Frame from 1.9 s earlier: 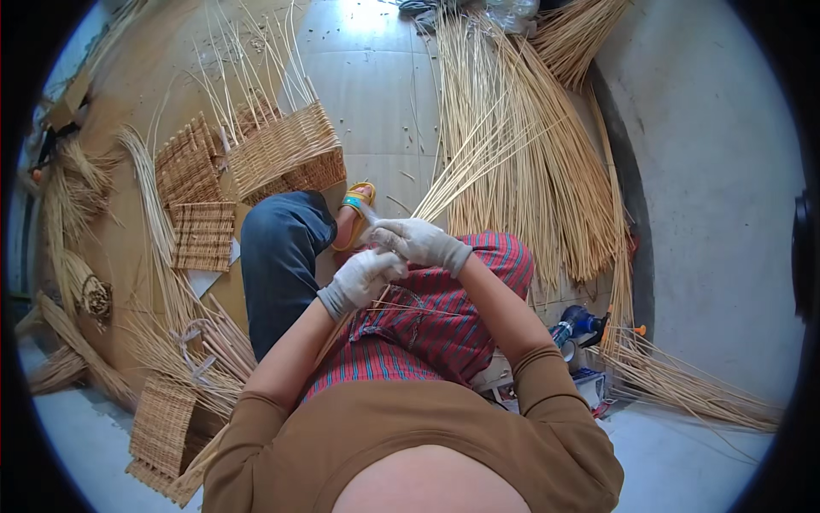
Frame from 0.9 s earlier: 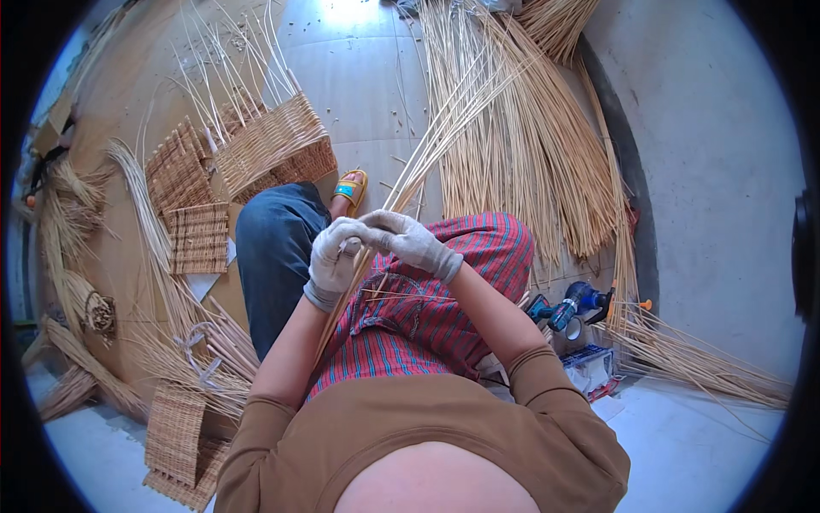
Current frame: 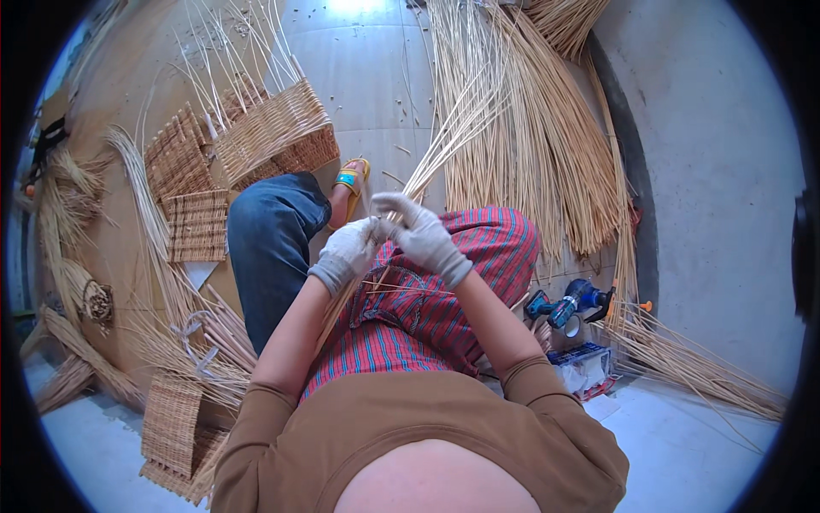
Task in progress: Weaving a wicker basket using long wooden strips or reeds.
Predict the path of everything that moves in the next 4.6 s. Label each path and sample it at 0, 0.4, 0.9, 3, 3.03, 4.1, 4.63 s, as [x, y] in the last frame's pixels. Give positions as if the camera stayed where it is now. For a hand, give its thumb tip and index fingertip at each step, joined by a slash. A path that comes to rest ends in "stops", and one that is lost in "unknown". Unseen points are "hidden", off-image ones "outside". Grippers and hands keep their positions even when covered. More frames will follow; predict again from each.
tied bundle of reeds: [418, 183] [403, 194] [401, 190] [403, 199] [401, 198] outside [667, 109]
pale binding strip: [368, 205] [347, 206] [321, 246] [365, 252] [365, 251] hidden hidden
left hand: [383, 237]/[378, 229] [375, 232]/[374, 225] [366, 223]/[370, 220] [353, 260]/[349, 262] [351, 264]/[346, 263] outside [677, 145]/[707, 85]
right hand: [382, 220]/[378, 205] [376, 223]/[375, 218] [381, 226]/[385, 194] [394, 220]/[396, 218] [398, 218]/[402, 213] [312, 27]/[311, 28] [604, 184]/[588, 158]

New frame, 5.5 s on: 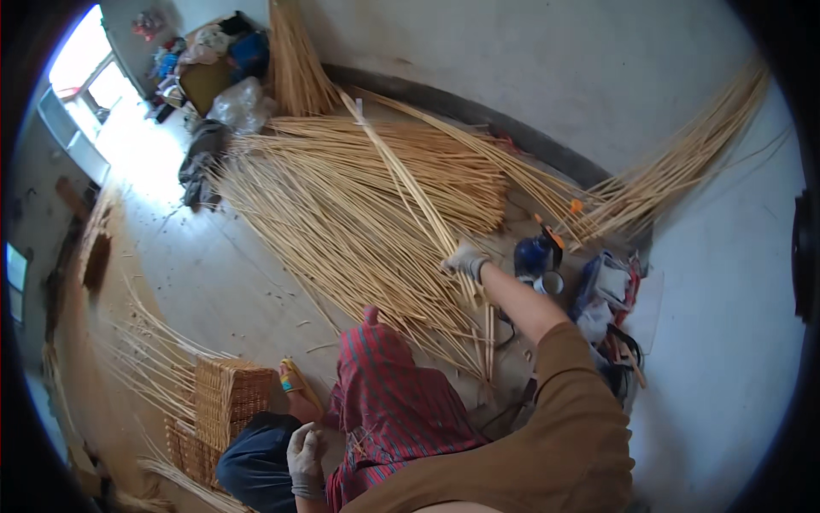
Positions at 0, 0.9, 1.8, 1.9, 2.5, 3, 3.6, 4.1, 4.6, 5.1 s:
tied bundle of reeds: [416, 195] [508, 175] hidden hidden hidden hidden hidden hidden hidden hidden
loose bunch of long reeds: hidden hidden hidden hidden hidden hidden [418, 293] [419, 290] [272, 404] [231, 438]
left hand: [312, 434]/[312, 426] [231, 446]/[228, 436] [233, 475]/[234, 468] [233, 477]/[233, 471] [232, 479]/[229, 474] [235, 475]/[236, 468] [235, 487]/[237, 479] [232, 487]/[233, 479] [349, 427]/[350, 402] [275, 447]/[284, 438]
right hand: [445, 262]/[453, 252] [445, 382]/[445, 368] [448, 336]/[447, 326] [464, 335]/[463, 329] [469, 332]/[473, 325] [437, 364]/[440, 358] [450, 352]/[448, 351] [448, 332]/[447, 333] [374, 477]/[365, 477] [424, 308]/[421, 298]

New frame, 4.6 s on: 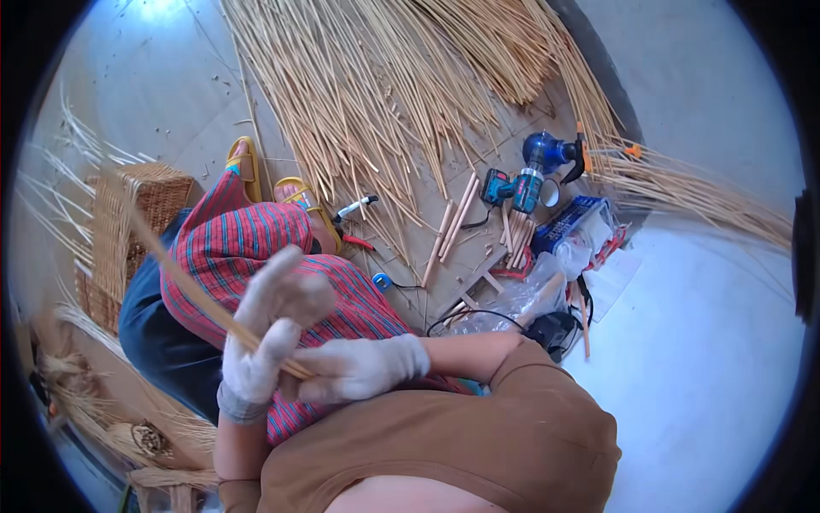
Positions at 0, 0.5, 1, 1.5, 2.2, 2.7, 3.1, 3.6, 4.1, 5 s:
loose bunch of long reeds: [167, 263] [113, 315] [106, 305] [102, 300] [108, 305] [114, 305] stops
left hand: [288, 326]/[291, 267] [171, 326]/[184, 310] [171, 339]/[182, 323] [175, 338]/[183, 320] [173, 341]/[180, 319] [167, 340]/[175, 316] [168, 339]/[175, 316] [168, 336]/[173, 314] [167, 338]/[173, 312] [167, 345]/[169, 309]
right hand: [312, 401]/[296, 393] [404, 146]/[404, 132] [396, 132]/[404, 116] [387, 130]/[396, 118] [391, 122]/[398, 116] [407, 118]/[411, 125] [381, 150]/[392, 135] [385, 149]/[390, 145] [379, 152]/[394, 139] [393, 148]/[389, 143]

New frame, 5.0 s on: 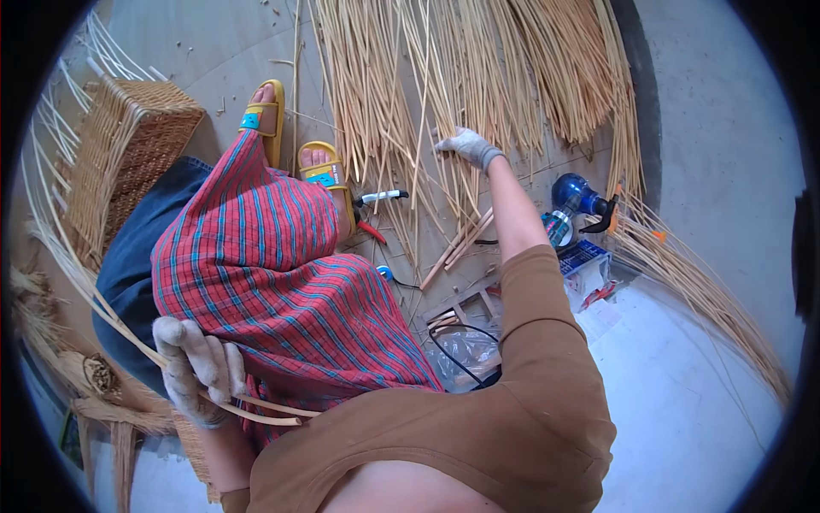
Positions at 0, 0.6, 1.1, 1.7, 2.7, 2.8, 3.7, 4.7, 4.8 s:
loose bunch of long reeds: [105, 310] [119, 338] [424, 88] [397, 80] [412, 147] [366, 200] [129, 302] [113, 308] [114, 304]
left hand: [172, 369]/[174, 322] [181, 359]/[183, 303] [433, 171]/[406, 148] [415, 179]/[421, 171] [450, 188]/[466, 149] [410, 263]/[441, 165] [163, 354]/[172, 303] [152, 375]/[154, 322] [153, 373]/[155, 317]
right hand: [437, 144]/[432, 135] [451, 159]/[436, 145] [422, 194]/[422, 183] [480, 178]/[487, 176] [624, 317]/[618, 279] [502, 352]/[488, 284] [394, 207]/[402, 204] [437, 187]/[443, 188] [421, 187]/[428, 186]

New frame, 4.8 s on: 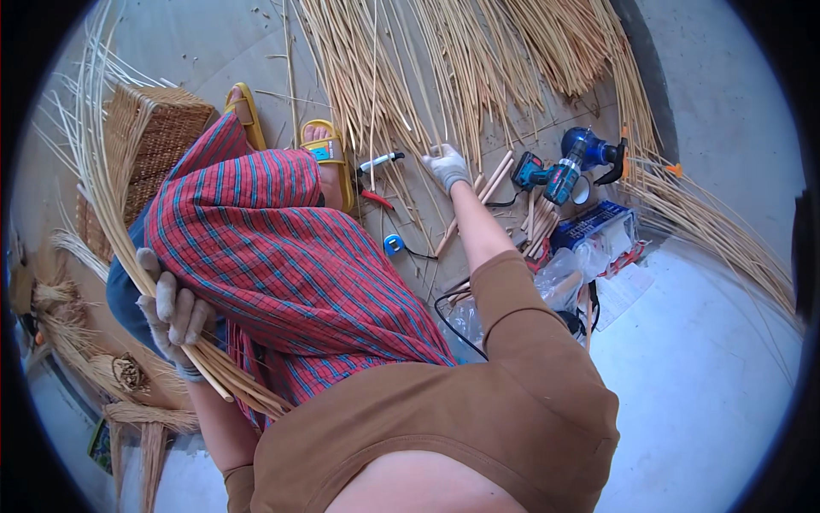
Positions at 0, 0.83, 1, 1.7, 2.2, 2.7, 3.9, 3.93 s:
loose bunch of long reeds: [115, 231] [116, 229] [117, 231] [123, 242] [126, 244] [133, 242] [136, 225] [136, 226]
left hand: [140, 298]/[148, 246] [142, 299]/[149, 248] [142, 295]/[151, 246] [140, 298]/[149, 242] [142, 294]/[151, 236] [153, 280]/[160, 228] [146, 249]/[161, 197] [144, 249]/[159, 197]
right hand: [426, 157]/[433, 155] [429, 128]/[437, 121] [434, 130]/[442, 120] [470, 134]/[472, 141] [470, 141]/[471, 144] [515, 157]/[514, 143] unknown

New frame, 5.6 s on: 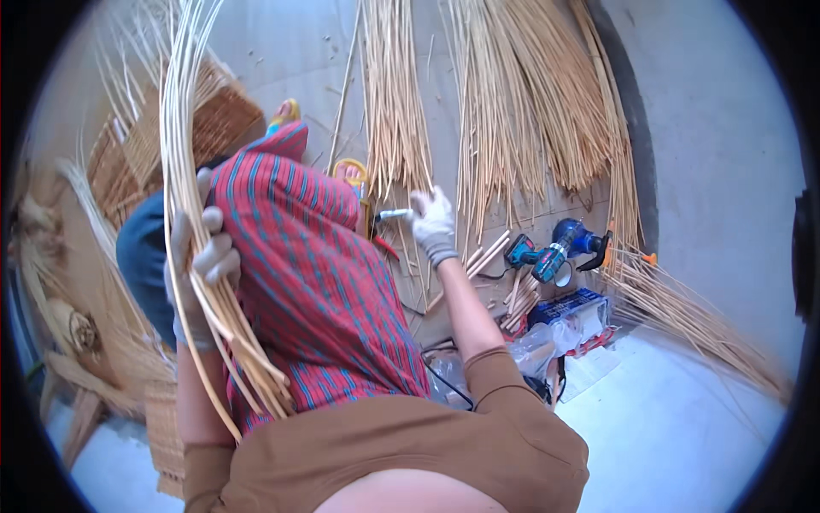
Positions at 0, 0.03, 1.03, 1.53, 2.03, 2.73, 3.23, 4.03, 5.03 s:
loose bunch of long reeds: [182, 180] [181, 175] [184, 120] [188, 130] [181, 127] [187, 129] [187, 116] [184, 151] [183, 119]
a few thin reeds: hidden hidden hidden hidden [473, 158] [487, 167] [438, 111] [386, 76] hidden
left hand: [180, 216]/[207, 174] [180, 215]/[208, 175] [168, 204]/[202, 170] [169, 203]/[204, 167] [165, 205]/[196, 171] [168, 200]/[204, 166] [176, 204]/[212, 166] [178, 210]/[210, 170] [166, 213]/[199, 178]
right hand: [411, 209]/[419, 194] [409, 213]/[417, 198] [469, 232]/[478, 226] [480, 232]/[480, 230] [459, 230]/[467, 228] [484, 235]/[475, 231] [454, 229]/[440, 212] [383, 161]/[384, 150] [433, 196]/[437, 194]

